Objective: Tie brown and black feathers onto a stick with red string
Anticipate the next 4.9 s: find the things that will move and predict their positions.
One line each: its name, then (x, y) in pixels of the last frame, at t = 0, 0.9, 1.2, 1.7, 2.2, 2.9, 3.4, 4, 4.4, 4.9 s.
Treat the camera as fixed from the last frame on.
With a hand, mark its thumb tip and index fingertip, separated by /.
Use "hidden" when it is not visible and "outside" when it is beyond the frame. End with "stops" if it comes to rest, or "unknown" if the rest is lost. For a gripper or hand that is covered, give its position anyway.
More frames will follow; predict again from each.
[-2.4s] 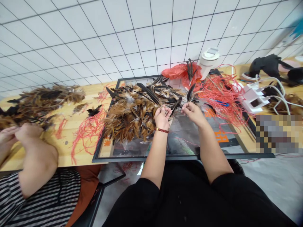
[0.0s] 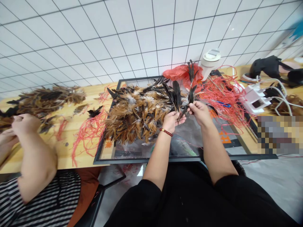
bunch of black feathers: (175, 97) (170, 95) (167, 95) (164, 95) (159, 96) (164, 93) (155, 92) (157, 93) (158, 93) (170, 94)
curved black feather: (191, 95) (191, 95) (190, 96) (181, 82) (191, 85) hidden hidden hidden hidden hidden
short black feather: hidden hidden hidden hidden hidden hidden hidden (182, 98) (196, 95) (188, 99)
left hand: (181, 112)/(182, 113) (177, 110)/(178, 110) (174, 110)/(176, 109) (174, 110)/(176, 110) (171, 109)/(172, 110) (177, 109)/(177, 109) (167, 106)/(169, 105) (168, 106)/(170, 109) (169, 107)/(171, 109) (178, 110)/(180, 113)
right hand: (189, 104)/(191, 108) (186, 112)/(190, 115) (188, 112)/(191, 114) (182, 108)/(182, 110) (184, 108)/(184, 108) (176, 112)/(179, 112) (186, 107)/(186, 105) (189, 105)/(188, 105) (191, 102)/(192, 106) (184, 106)/(186, 107)

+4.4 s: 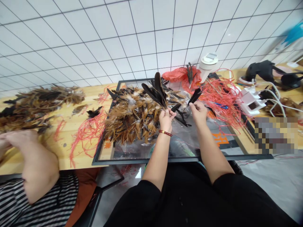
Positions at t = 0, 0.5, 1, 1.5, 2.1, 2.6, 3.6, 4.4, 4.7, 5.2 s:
bunch of black feathers: (158, 94) (169, 95) (173, 95) (154, 96) (163, 96) (168, 95) (180, 99) (180, 98) (162, 100) (146, 97)
short black feather: (195, 96) (187, 100) hidden hidden hidden hidden hidden hidden hidden hidden
left hand: (168, 108)/(170, 110) (177, 111)/(179, 113) (177, 111)/(178, 113) (167, 109)/(169, 111) (173, 111)/(175, 113) (177, 111)/(177, 113) (182, 114)/(181, 116) (182, 115)/(183, 117) (172, 110)/(174, 111) (163, 105)/(165, 110)
right hand: (190, 103)/(191, 107) (183, 107)/(185, 108) (184, 107)/(184, 107) (188, 108)/(188, 108) (195, 107)/(196, 105) (195, 102)/(192, 100) (179, 113)/(184, 114) (178, 113)/(179, 111) (175, 120)/(177, 101) (180, 111)/(181, 110)

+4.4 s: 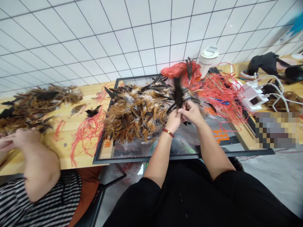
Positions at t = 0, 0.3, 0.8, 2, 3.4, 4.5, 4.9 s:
bunch of black feathers: (178, 95) (161, 98) (143, 95) (131, 101) (210, 96) (177, 116) (176, 122)
left hand: (181, 112)/(182, 115) (171, 107)/(173, 108) (162, 103)/(164, 108) (153, 106)/(156, 110) (182, 108)/(182, 109) (155, 105)/(160, 108) (161, 106)/(164, 108)
right hand: (177, 111)/(178, 108) (174, 118)/(176, 98) (179, 108)/(180, 108) (183, 107)/(182, 107) (194, 96)/(191, 103) (181, 118)/(179, 114) (214, 98)/(211, 98)

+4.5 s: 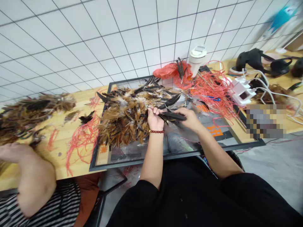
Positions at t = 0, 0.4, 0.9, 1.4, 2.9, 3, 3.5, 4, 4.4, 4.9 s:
bunch of black feathers: (170, 116) (170, 122) (170, 123) (175, 126) (170, 130) (170, 132) (166, 137) (169, 134) stops
piece of red string: hidden (204, 96) (206, 88) (184, 95) (179, 106) (174, 108) (170, 114) (178, 114) stops
left hand: (149, 107)/(153, 110) (155, 108)/(157, 110) (156, 108)/(158, 110) (164, 103)/(167, 107) (171, 106)/(171, 111) (173, 108)/(173, 113) (183, 117)/(181, 123) (183, 117)/(182, 122) (183, 116)/(183, 123) (180, 114)/(181, 121)
right hand: (174, 118)/(173, 114) (205, 96)/(203, 96) (207, 88)/(207, 88) (192, 84)/(192, 88) (184, 102)/(186, 105) (174, 105)/(177, 107) (165, 114)/(167, 113) (172, 102)/(173, 110) stops

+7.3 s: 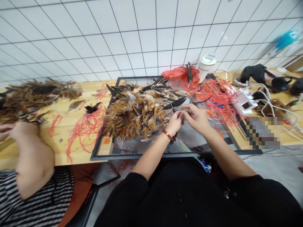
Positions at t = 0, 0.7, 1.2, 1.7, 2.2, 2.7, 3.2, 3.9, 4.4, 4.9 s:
left hand: (185, 113)/(184, 116) (176, 107)/(178, 111) (177, 105)/(179, 110) (183, 106)/(183, 112) (183, 111)/(183, 111) (182, 110)/(183, 110) (185, 110)/(184, 112) (179, 108)/(179, 111) (180, 109)/(180, 112) (182, 110)/(181, 112)
right hand: (182, 113)/(180, 109) (184, 109)/(183, 103) (189, 108)/(186, 109) (185, 110)/(185, 113) (186, 110)/(186, 111) (182, 114)/(182, 116) (196, 108)/(192, 113) (221, 107)/(219, 105) (221, 107)/(221, 104) unknown

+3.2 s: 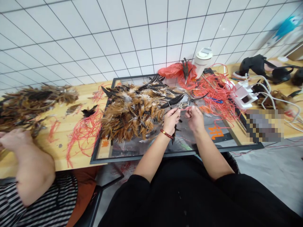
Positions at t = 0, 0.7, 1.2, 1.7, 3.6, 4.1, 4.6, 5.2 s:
bunch of black feathers: (175, 125) (173, 127) (174, 127) (175, 126) (174, 115) stops
piece of red string: (183, 110) (182, 110) (182, 108) (182, 109) (174, 102) (174, 102) (175, 102) hidden
blue thread snips: (217, 101) (217, 101) (217, 101) hidden (181, 103) (180, 103) (186, 98) (181, 102)
left hand: (182, 109)/(181, 110) (176, 107)/(176, 109) (178, 108)/(177, 110) (179, 108)/(178, 110) (177, 104)/(176, 101) unknown
right hand: (193, 105)/(190, 111) (220, 103)/(218, 101) (220, 102)/(220, 100) unknown

